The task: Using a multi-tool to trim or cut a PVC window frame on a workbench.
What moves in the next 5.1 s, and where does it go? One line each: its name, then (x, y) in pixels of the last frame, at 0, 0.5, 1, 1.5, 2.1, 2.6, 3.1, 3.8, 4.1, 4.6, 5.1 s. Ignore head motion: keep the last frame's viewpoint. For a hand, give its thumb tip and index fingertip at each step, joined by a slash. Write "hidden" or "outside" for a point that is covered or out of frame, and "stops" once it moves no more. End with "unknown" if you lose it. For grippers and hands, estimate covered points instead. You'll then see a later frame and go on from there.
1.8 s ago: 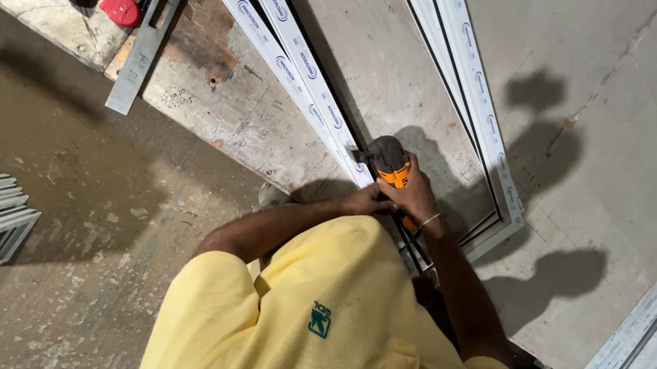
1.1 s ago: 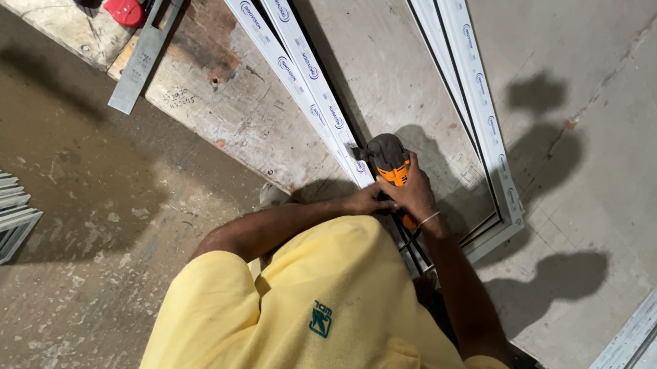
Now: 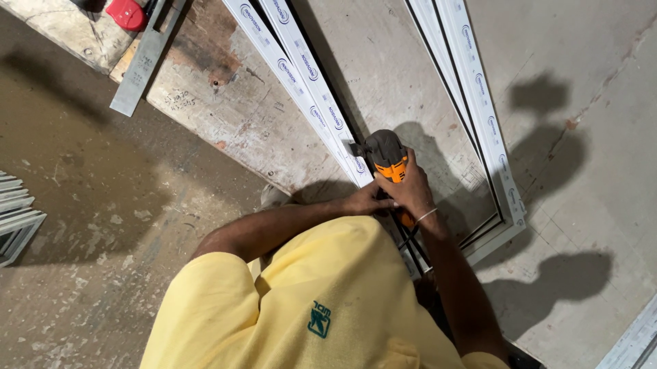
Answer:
orange and black oscillating multi-tool: (391, 169) (391, 168) (390, 167) (389, 166) (389, 163) (387, 159) (395, 172) (398, 179) (398, 178) (397, 174) (387, 154)
left hand: (395, 203)/(395, 187) (396, 204)/(394, 184) (396, 204)/(394, 183) (395, 203)/(394, 182) (396, 202)/(398, 178) (399, 210)/(398, 185) (397, 217)/(398, 205) (341, 128)/(340, 132) (336, 77)/(325, 68) (335, 76)/(330, 65) (332, 79)/(328, 71)
right hand: (376, 177)/(401, 149) (377, 176)/(400, 148) (375, 175)/(400, 145) (374, 174)/(399, 145) (374, 172)/(400, 143) (373, 167)/(400, 139) (381, 181)/(403, 151) (383, 187)/(406, 160) (383, 186)/(409, 156) (383, 182)/(409, 154) (371, 161)/(398, 131)

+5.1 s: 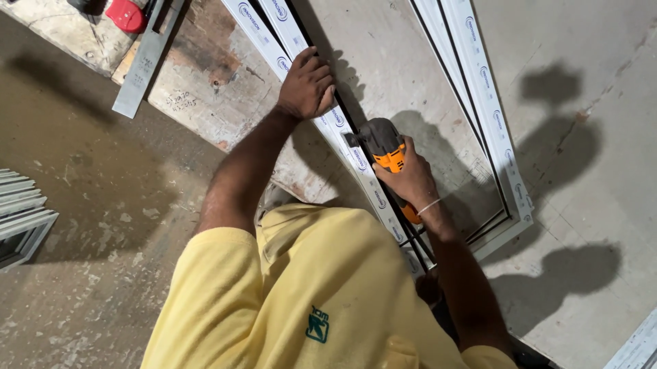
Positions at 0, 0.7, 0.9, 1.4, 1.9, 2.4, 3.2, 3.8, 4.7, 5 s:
orange and black oscillating multi-tool: (390, 160) (389, 157) (389, 157) (388, 156) (378, 159) (384, 146) (378, 153) (384, 163) stops
white PVC window frame: (397, 99) (393, 97) (392, 98) (393, 98) (395, 99) (395, 99) (384, 91) stops
left hand: (332, 89)/(327, 82) (330, 88)/(326, 82) (330, 89)/(327, 81) (331, 89)/(330, 82) (383, 129)/(395, 120) (457, 184)/(466, 157) (341, 70)/(312, 76) (338, 64)/(315, 77) stops
right hand: (375, 168)/(400, 137) (374, 166)/(398, 137) (374, 166)/(400, 137) (375, 166)/(398, 140) (364, 169)/(388, 139) (370, 156)/(395, 130) (364, 164)/(385, 137) (371, 173)/(394, 146) stops

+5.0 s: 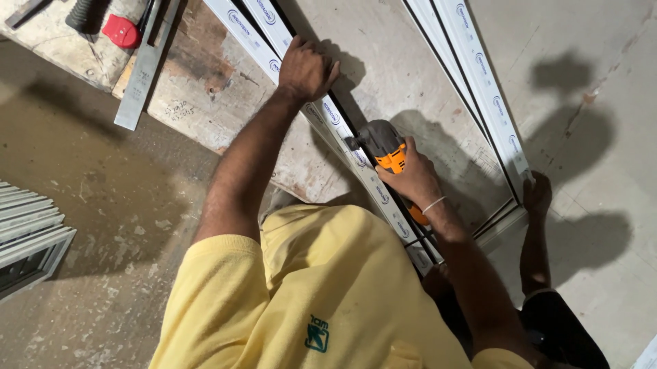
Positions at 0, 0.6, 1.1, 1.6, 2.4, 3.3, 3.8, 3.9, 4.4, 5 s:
orange and black oscillating multi-tool: (392, 160) (384, 165) (386, 178) (378, 174) (378, 177) (378, 173) (373, 171) (377, 173) (383, 183) (385, 187)
white PVC window frame: (388, 89) (398, 96) (400, 101) (396, 100) (391, 96) (389, 96) (387, 94) stops
left hand: (341, 64)/(318, 80) (345, 72)/(330, 73) (337, 72)/(320, 77) (334, 73)/(317, 77) (331, 71)/(313, 75) (331, 70)/(314, 73) (331, 70)/(312, 75) stops
right hand: (379, 171)/(403, 141) (374, 177)/(398, 147) (375, 195)/(399, 164) (366, 189)/(392, 161) (366, 192)/(392, 163) (368, 189)/(391, 160) (363, 188)/(387, 156) (365, 189)/(389, 158) (371, 200)/(392, 170) (374, 204)/(398, 172)

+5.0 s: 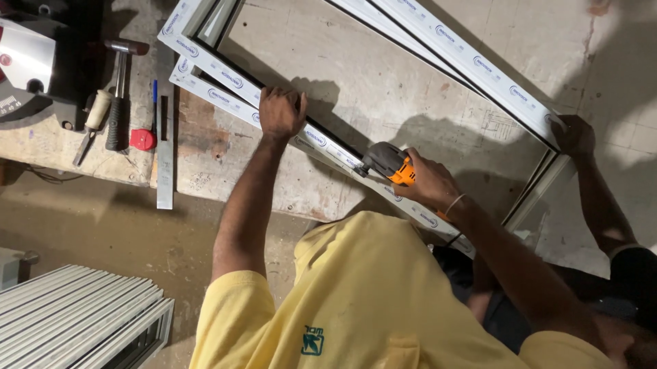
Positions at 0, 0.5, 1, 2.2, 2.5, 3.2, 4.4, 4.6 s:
orange and black oscillating multi-tool: (401, 171) (404, 173) (403, 173) (377, 154) (376, 151) (406, 171) (396, 162) (430, 154)
left hand: (305, 92)/(296, 103) (306, 93)/(296, 104) (306, 93)/(297, 104) (304, 92)/(297, 105) (306, 90)/(298, 106) (308, 92)/(298, 106) (305, 95)/(299, 104) (349, 147)/(345, 130)
right hand: (394, 191)/(410, 151) (395, 191)/(410, 152) (394, 192)/(410, 152) (369, 169)/(380, 137) (367, 168)/(378, 137) (394, 190)/(408, 153) (386, 178)/(397, 143) (412, 164)/(426, 139)

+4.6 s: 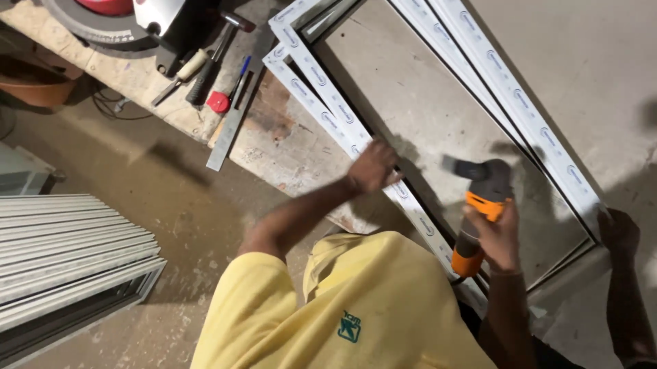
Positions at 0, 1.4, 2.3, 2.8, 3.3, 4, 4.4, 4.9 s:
orange and black oscillating multi-tool: (485, 207) (501, 249) (476, 243) (467, 234) stops
white PVC window frame: (436, 128) (404, 115) (388, 116) (382, 121) stops
left hand: (404, 177)/(402, 161) (362, 177)/(361, 141) (375, 204)/(372, 174) (375, 212)/(368, 172) (377, 208)/(369, 172) (375, 207)/(371, 172) stops
right hand: (465, 211)/(483, 193) (491, 244)/(497, 233) (461, 238)/(486, 231) (450, 231)/(479, 212) stops

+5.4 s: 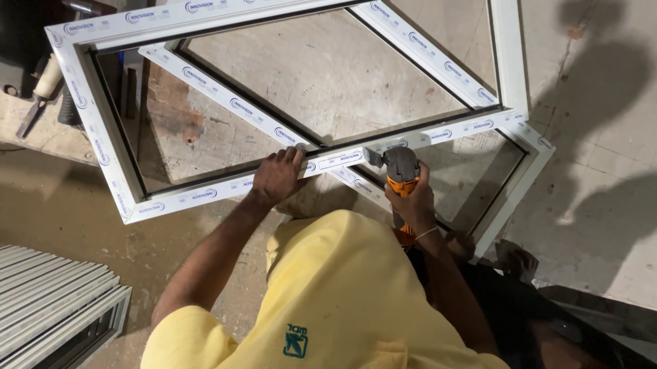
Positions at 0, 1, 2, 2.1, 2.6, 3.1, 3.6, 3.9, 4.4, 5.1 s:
orange and black oscillating multi-tool: (402, 187) (404, 184) (393, 195) (398, 193) (400, 195) (395, 176) (392, 169) stops
white PVC window frame: (300, 85) (313, 84) (281, 80) (291, 78) (318, 67) (326, 62) (324, 62) stops
left hand: (316, 178)/(298, 149) (311, 175)/(306, 150) (287, 177)/(270, 143) (291, 176)/(275, 140) (328, 158)/(310, 127) (333, 155)/(319, 123) stops
right hand: (386, 186)/(414, 160) (388, 182)/(414, 158) (382, 194)/(410, 173) (379, 195)/(407, 172) (383, 194)/(411, 171) (378, 176)/(400, 153) (377, 169)/(401, 142) stops

